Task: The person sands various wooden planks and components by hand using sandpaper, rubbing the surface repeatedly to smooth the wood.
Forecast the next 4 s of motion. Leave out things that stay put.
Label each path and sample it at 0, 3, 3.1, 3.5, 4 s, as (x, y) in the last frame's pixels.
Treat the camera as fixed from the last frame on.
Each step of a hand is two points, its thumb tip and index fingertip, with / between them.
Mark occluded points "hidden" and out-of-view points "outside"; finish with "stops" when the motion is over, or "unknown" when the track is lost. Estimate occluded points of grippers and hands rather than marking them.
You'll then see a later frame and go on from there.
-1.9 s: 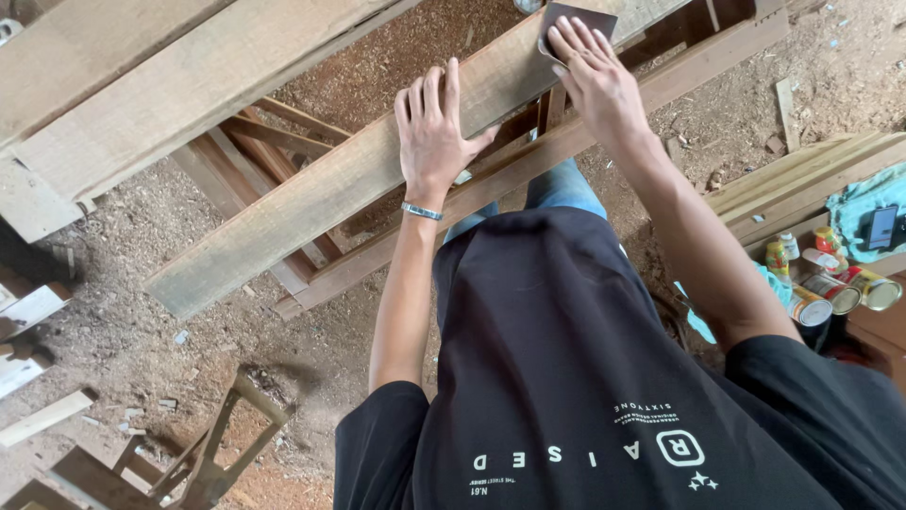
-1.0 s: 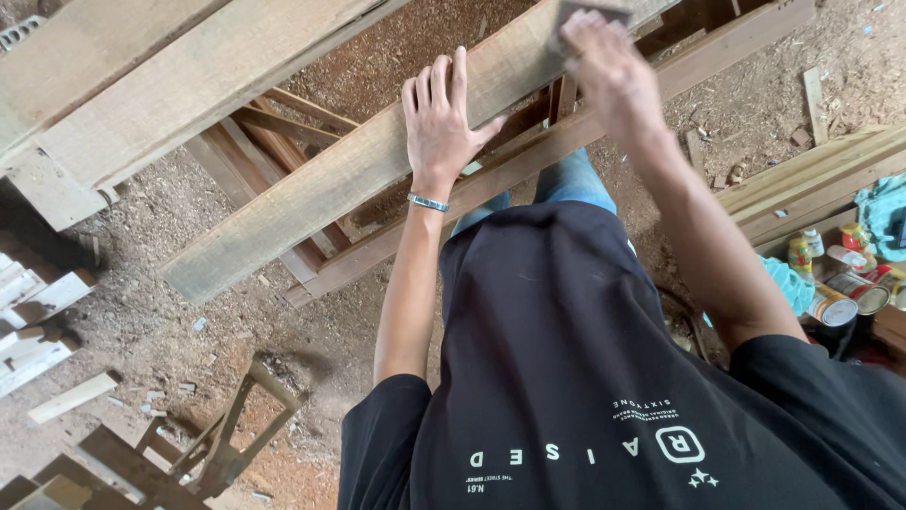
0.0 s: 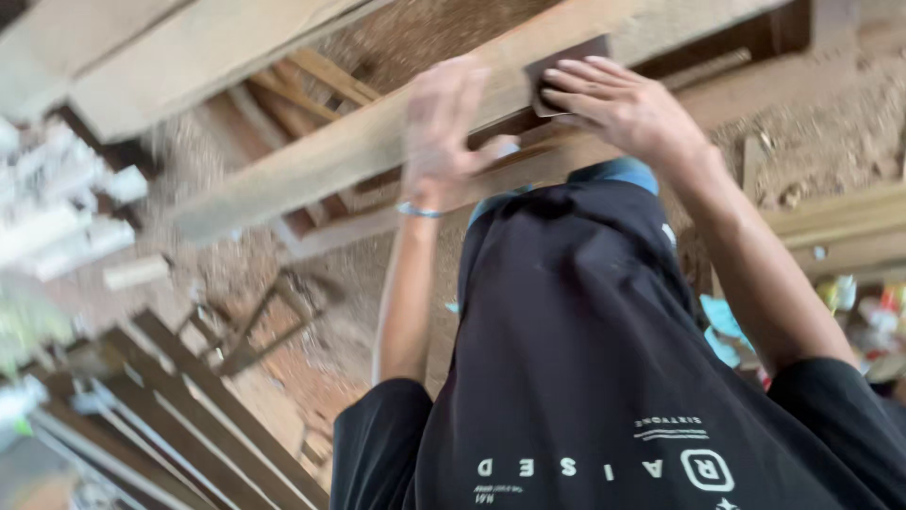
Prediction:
dark brown piece of sandpaper: (568, 76) (474, 63) (479, 78) (475, 90) (473, 112)
left hand: (510, 139)/(475, 77) (506, 77)/(496, 52) (508, 89)/(496, 63) (506, 98)/(494, 67) (498, 121)/(479, 94)

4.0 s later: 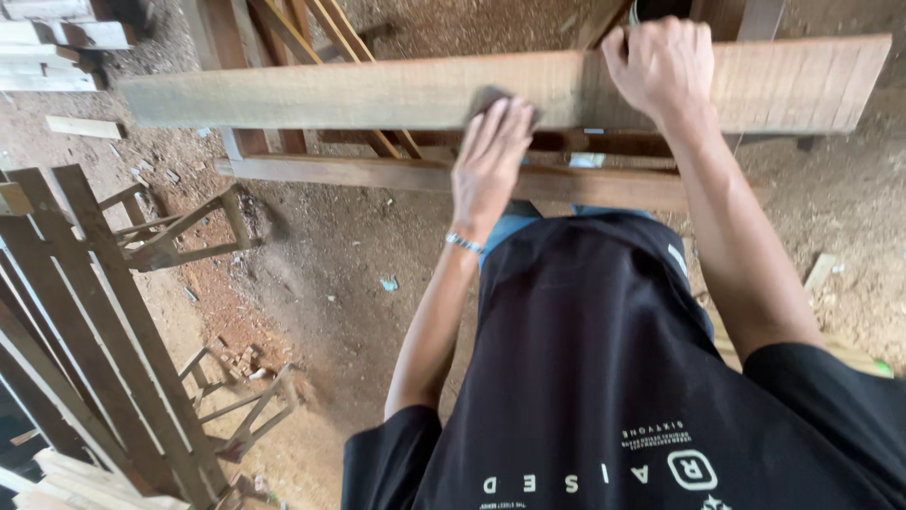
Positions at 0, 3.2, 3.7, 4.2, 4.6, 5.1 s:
dark brown piece of sandpaper: (504, 113) (532, 90) (514, 66) (530, 71) (565, 101) (561, 114)
left hand: (520, 132)/(517, 100) (547, 113)/(548, 81) (536, 97)/(534, 57) (555, 105)/(556, 62) (580, 124)/(584, 92) (582, 131)/(579, 95)

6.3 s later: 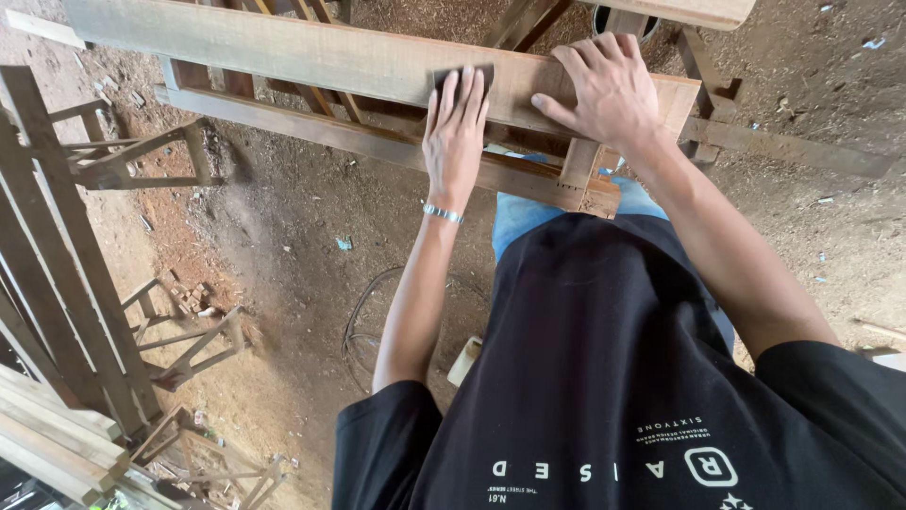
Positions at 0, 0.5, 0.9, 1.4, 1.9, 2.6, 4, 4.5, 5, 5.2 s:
dark brown piece of sandpaper: (463, 88) (456, 60) (450, 91) (451, 87) (473, 66) (476, 105) (492, 99) (492, 101) (489, 80) (481, 75)
left hand: (486, 103)/(477, 72) (482, 86)/(471, 51) (470, 105)/(466, 73) (477, 101)/(469, 66) (502, 82)/(488, 51) (496, 128)/(491, 93) (507, 116)/(505, 80) (512, 117)/(508, 82) (512, 104)/(503, 71) (509, 102)/(496, 69)
right hand: (534, 97)/(566, 47) (538, 95)/(562, 56) (559, 65)/(564, 61) (559, 65)/(563, 61) (560, 67)/(562, 60) (591, 59)/(582, 21) (593, 53)/(580, 25) (593, 53)/(577, 34) (544, 111)/(575, 49) (553, 147)/(577, 63)

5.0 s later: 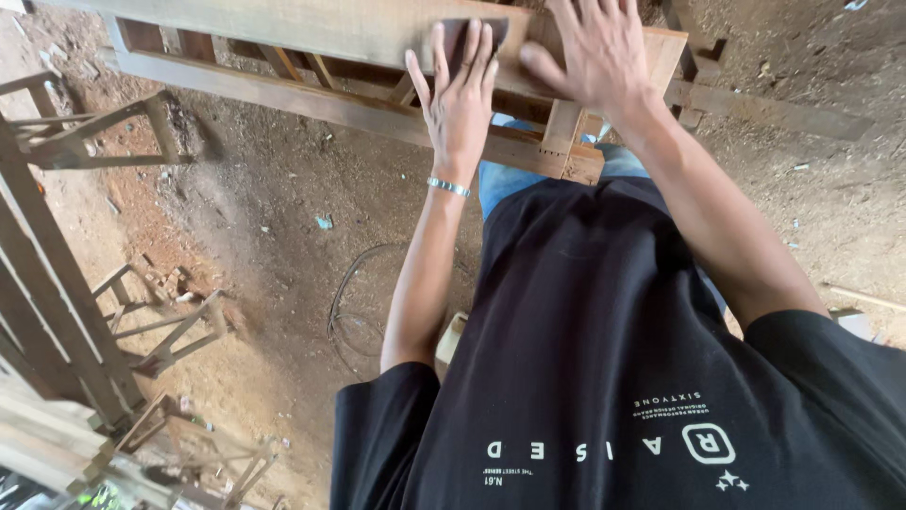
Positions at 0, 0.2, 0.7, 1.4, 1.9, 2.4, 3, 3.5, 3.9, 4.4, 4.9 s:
dark brown piece of sandpaper: (470, 41) (461, 36) (469, 42) (474, 96) (473, 84) (474, 77) (475, 23) (472, 48) (472, 32) (477, 35) (474, 67)
left hand: (495, 68)/(485, 32) (492, 66)/(477, 30) (484, 82)/(480, 39) (495, 118)/(490, 76) (494, 104)/(490, 61) (497, 90)/(490, 49) (498, 63)/(487, 22) (496, 81)/(485, 42) (500, 68)/(487, 27) (504, 73)/(491, 31) (500, 92)/(493, 53)
right hand: (530, 74)/(562, 4) (540, 114)/(564, 19) (545, 117)/(567, 22) (548, 124)/(571, 28) (549, 119)/(576, 22) (552, 120)/(575, 22) (548, 114)/(572, 20) (551, 113)/(574, 15) (550, 116)/(573, 22) stops

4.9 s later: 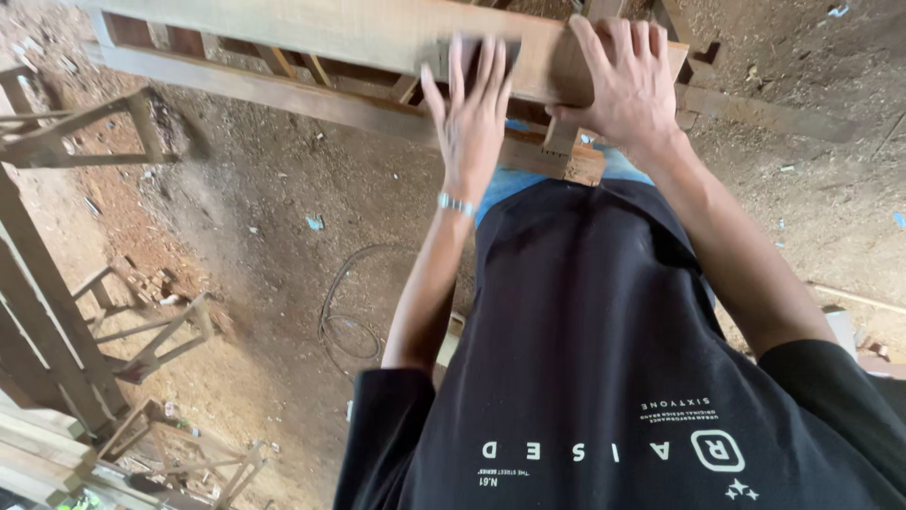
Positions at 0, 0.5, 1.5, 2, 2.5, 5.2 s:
dark brown piece of sandpaper: (483, 61) (482, 90) (458, 104) (464, 81) (454, 68) (471, 51)
left hand: (509, 87)/(502, 48) (505, 106)/(497, 67) (480, 125)/(472, 88) (489, 99)/(481, 60) (478, 85)/(470, 47) (487, 76)/(481, 30)
right hand: (558, 114)/(584, 20) (559, 118)/(583, 24) (562, 126)/(588, 29) (561, 122)/(586, 28) (559, 122)/(583, 31) (584, 85)/outside

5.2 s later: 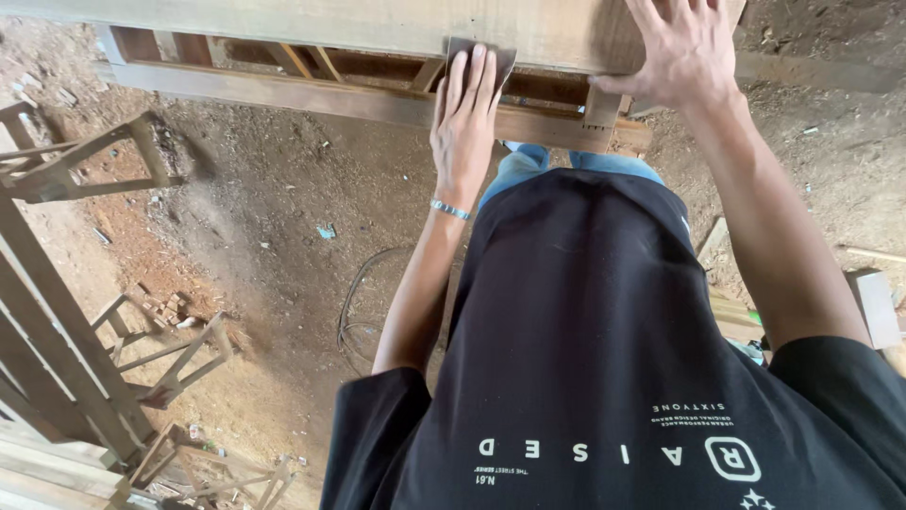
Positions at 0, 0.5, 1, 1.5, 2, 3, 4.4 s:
dark brown piece of sandpaper: (480, 64) (463, 22) (613, 55) (683, 61) (759, 60) (692, 7) outside
left hand: (498, 86)/(489, 42) (486, 50)/(477, 23) (613, 86)/(621, 42) (657, 72)/(644, 107) (522, 105)/(510, 61) (584, 46)/outside (588, 9)/outside

